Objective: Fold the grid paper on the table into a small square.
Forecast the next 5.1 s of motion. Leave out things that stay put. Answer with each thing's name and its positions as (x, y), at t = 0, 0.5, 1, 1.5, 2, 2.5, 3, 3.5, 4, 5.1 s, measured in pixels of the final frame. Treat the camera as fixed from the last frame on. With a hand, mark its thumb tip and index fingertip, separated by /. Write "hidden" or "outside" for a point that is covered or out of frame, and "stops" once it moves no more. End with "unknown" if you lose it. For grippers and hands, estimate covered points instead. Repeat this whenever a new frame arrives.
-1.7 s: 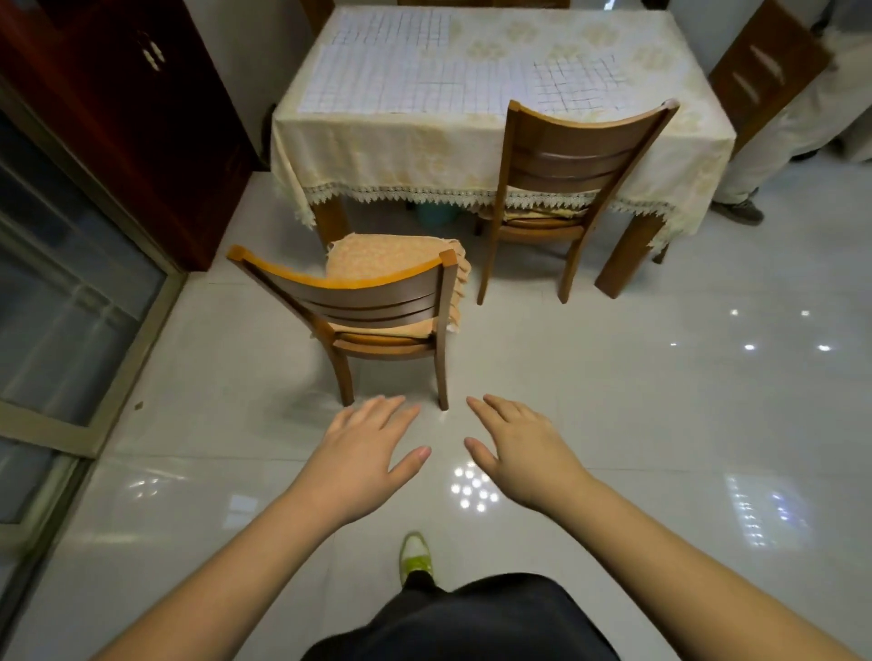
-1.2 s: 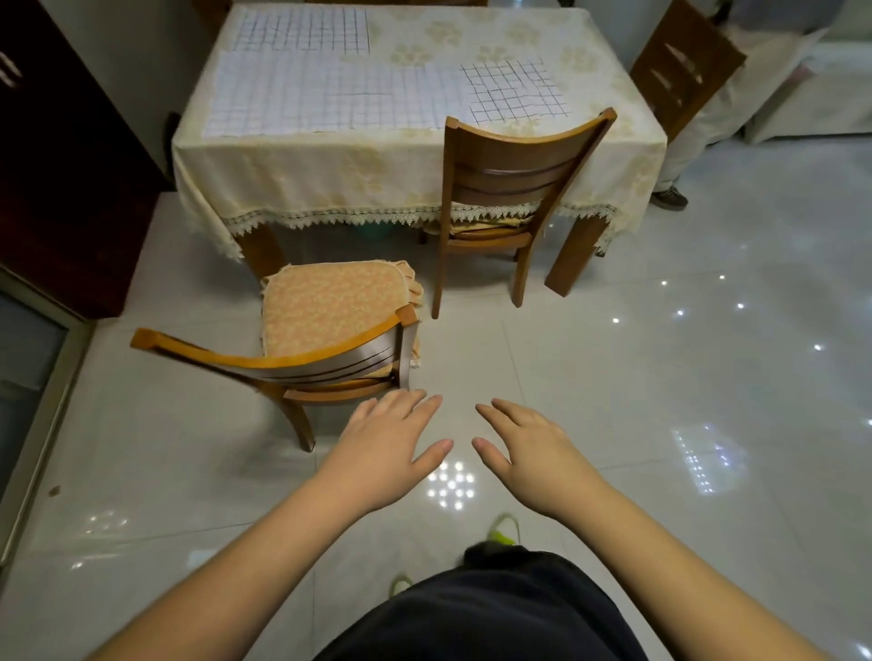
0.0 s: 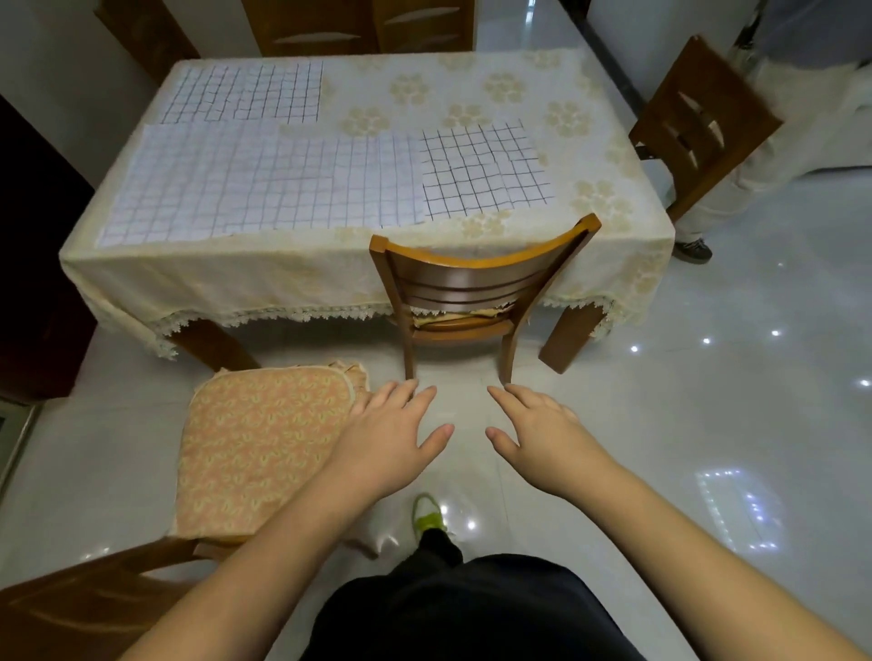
white paper with black grid: (484, 169) (484, 169) (484, 169) (484, 169) (482, 168) (477, 186) (480, 191) (492, 184) (503, 151) (460, 215)
left hand: (450, 419)/(435, 376) (439, 293)/(431, 270) (461, 198)/(449, 184) (436, 172)/(429, 163) (430, 172)/(429, 168) (445, 163)/(443, 163) (479, 140)/(472, 143) (494, 141)/(482, 144) (491, 107)/(510, 83) (422, 168)/(424, 153)
right hand: (487, 421)/(490, 377) (471, 302)/(476, 272) (487, 207)/(485, 187) (461, 191)/(464, 178) (450, 214)/(463, 199) (466, 190)/(478, 192) (485, 198)/(489, 200) (495, 195)/(492, 195) (503, 149)/(493, 146) (513, 170)/(510, 173)

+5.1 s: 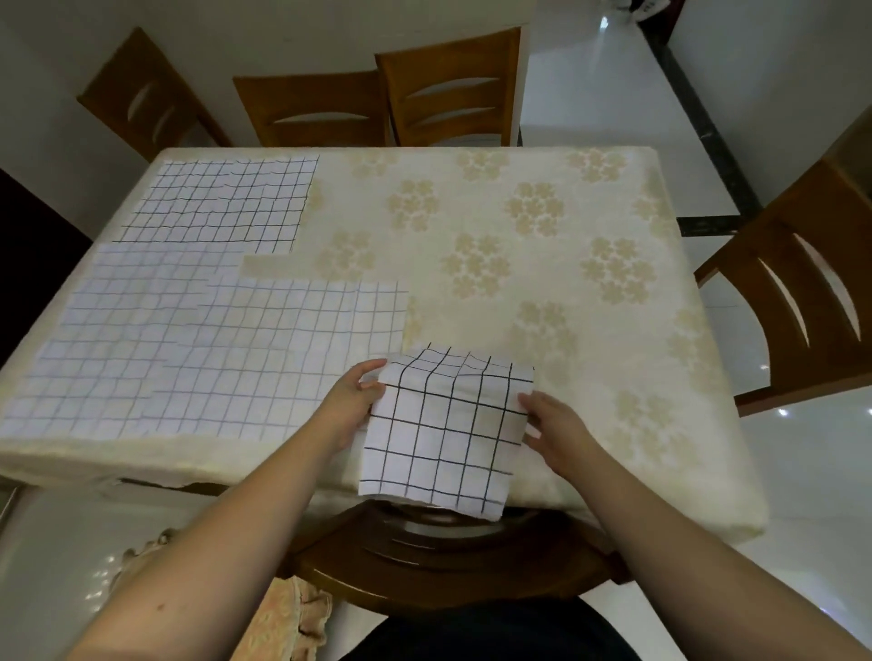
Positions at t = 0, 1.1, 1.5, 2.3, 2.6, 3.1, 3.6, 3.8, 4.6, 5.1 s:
white paper with black grid: (444, 423) (462, 412) (471, 388) (468, 407) (461, 400) (454, 408) (479, 409) (501, 400) (514, 408) (479, 419)
left hand: (382, 391)/(390, 365) (397, 375)/(404, 360) (382, 380)/(404, 379) (408, 369)/(418, 362) (428, 358)/(444, 328) (457, 359)/(478, 339) (469, 375)/(476, 377) (459, 377)/(467, 360) (480, 386)/(482, 385) (446, 408)/(443, 400)
right hand: (516, 399)/(513, 401) (530, 396)/(518, 382) (544, 397)/(518, 388) (556, 389)/(528, 375) (522, 374)/(521, 352) (504, 381)/(501, 375) (532, 373)/(515, 366) (539, 368)/(522, 362) (563, 353)/(540, 360) (511, 390)/(508, 393)

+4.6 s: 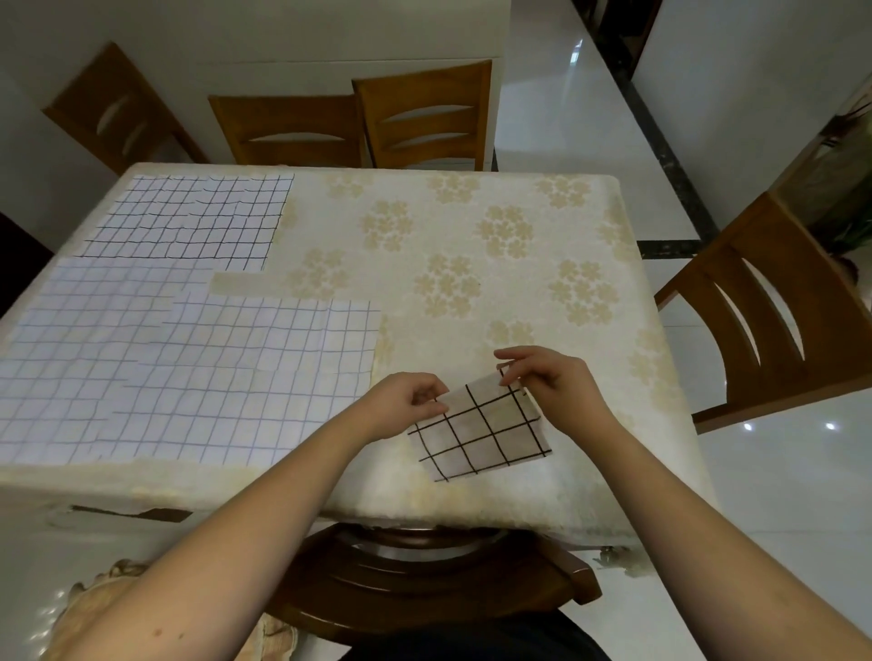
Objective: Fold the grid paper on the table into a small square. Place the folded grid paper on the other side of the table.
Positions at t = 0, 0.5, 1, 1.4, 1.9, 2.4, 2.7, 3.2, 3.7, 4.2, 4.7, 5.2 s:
white paper with black grid: (480, 428) (445, 439) (453, 451) (467, 447) (479, 449) (512, 479) (544, 513) (681, 576) outside outside outside outside
left hand: (446, 405)/(448, 405) (412, 428)/(409, 420) (411, 418)/(403, 425) (426, 429)/(430, 429) (432, 442)/(437, 444) (464, 455)/(463, 459) (495, 478)/(486, 456) (622, 530)/(627, 514) outside/(868, 595) outside outside outside
right hand: (526, 373)/(503, 380) (477, 410)/(474, 413) (492, 436)/(498, 437) (508, 436)/(516, 430) (526, 432)/(529, 425) (567, 485)/(570, 472) (605, 531)/(610, 519) (754, 620)/(755, 605) outside outside outside outside

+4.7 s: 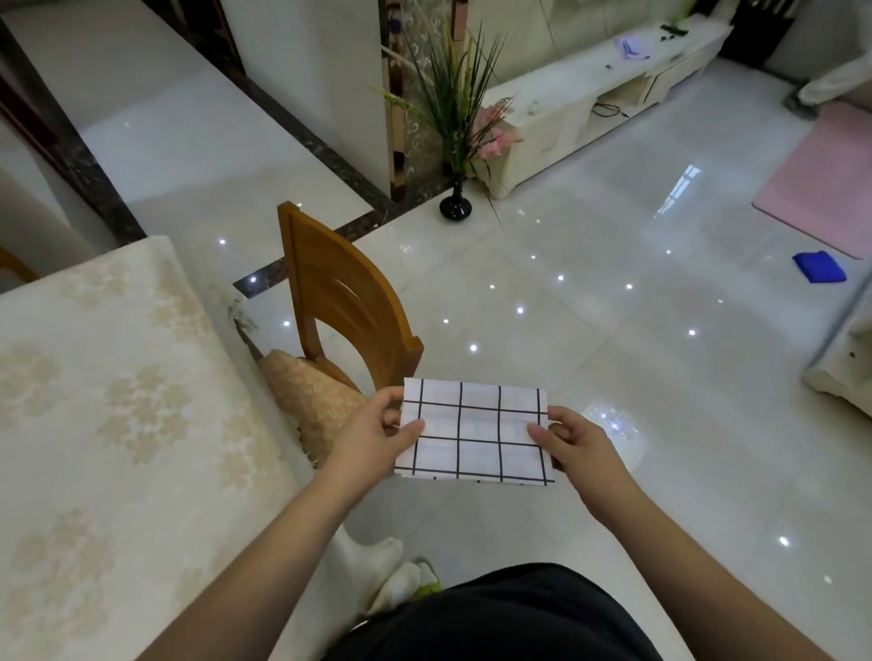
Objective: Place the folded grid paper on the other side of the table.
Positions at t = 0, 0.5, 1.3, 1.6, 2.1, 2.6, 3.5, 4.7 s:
white paper with black grid: (476, 431) (491, 335) (486, 236) (444, 203) (406, 158) (369, 118) (227, 135) (92, 194)
left hand: (423, 422)/(418, 392) (446, 333)/(437, 311) (452, 244)/(446, 230) (413, 214)/(405, 204) (379, 177)/(372, 167) (348, 133)/(337, 131) (213, 157)/(200, 157) (118, 213)/(107, 222)
right hand: (530, 427)/(533, 413) (531, 327)/(532, 319) (514, 229)/(510, 229) (472, 193)/(468, 194) (428, 143)/(423, 144) (385, 107)/(379, 108) (237, 119)/(231, 119) (63, 185)/(60, 195)

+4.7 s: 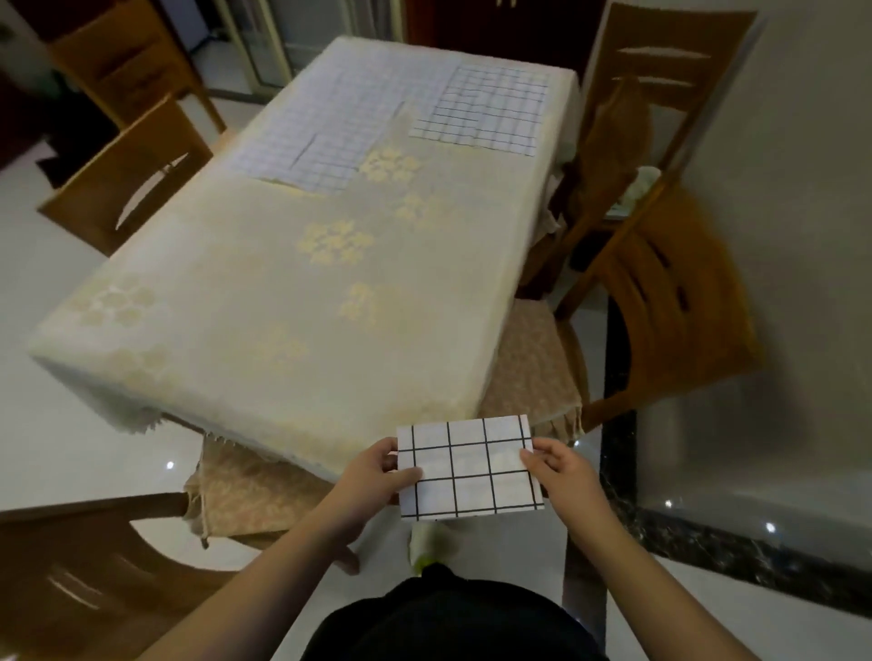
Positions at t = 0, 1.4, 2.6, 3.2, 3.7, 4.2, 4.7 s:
white paper with black grid: (469, 467) (435, 379) stops
left hand: (417, 470)/(418, 450) (397, 412)/(397, 430) (446, 424)/(386, 411) (423, 459)/(380, 459) (435, 654)/(367, 648) outside outside
right hand: (522, 455)/(519, 444) (440, 334)/(447, 336) (450, 366)/(428, 342) (422, 390)/(399, 381) (426, 550)/(401, 525) outside outside

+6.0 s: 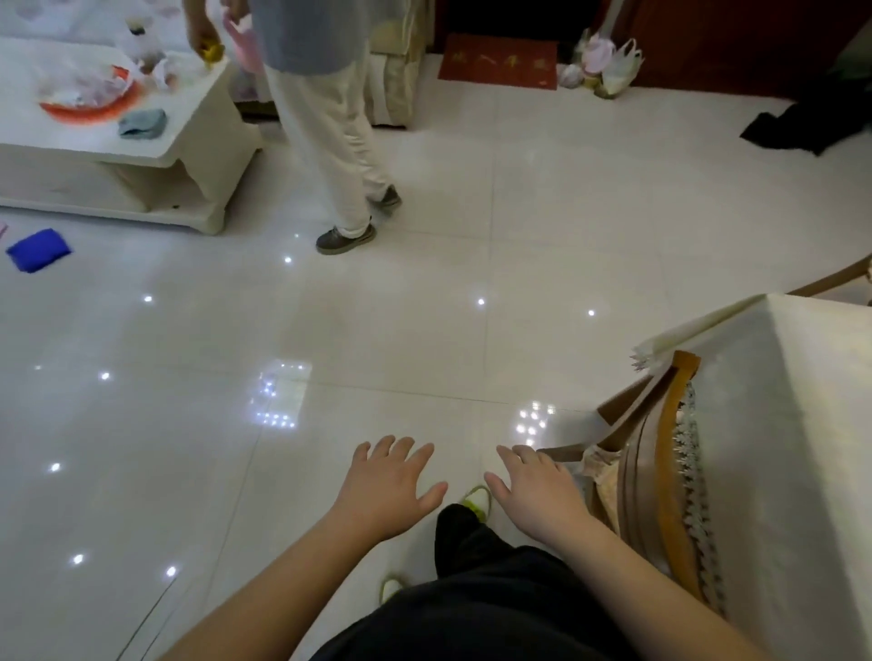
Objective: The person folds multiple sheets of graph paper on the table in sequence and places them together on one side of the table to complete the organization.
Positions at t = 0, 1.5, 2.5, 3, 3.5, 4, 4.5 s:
left hand: (443, 481)/(431, 435) (613, 192)/(612, 195) (752, 58)/(746, 81) (857, 38)/(845, 62) outside outside outside
right hand: (488, 468)/(499, 439) (638, 201)/(648, 207) (763, 91)/(773, 102) (859, 63)/(869, 75) outside outside outside

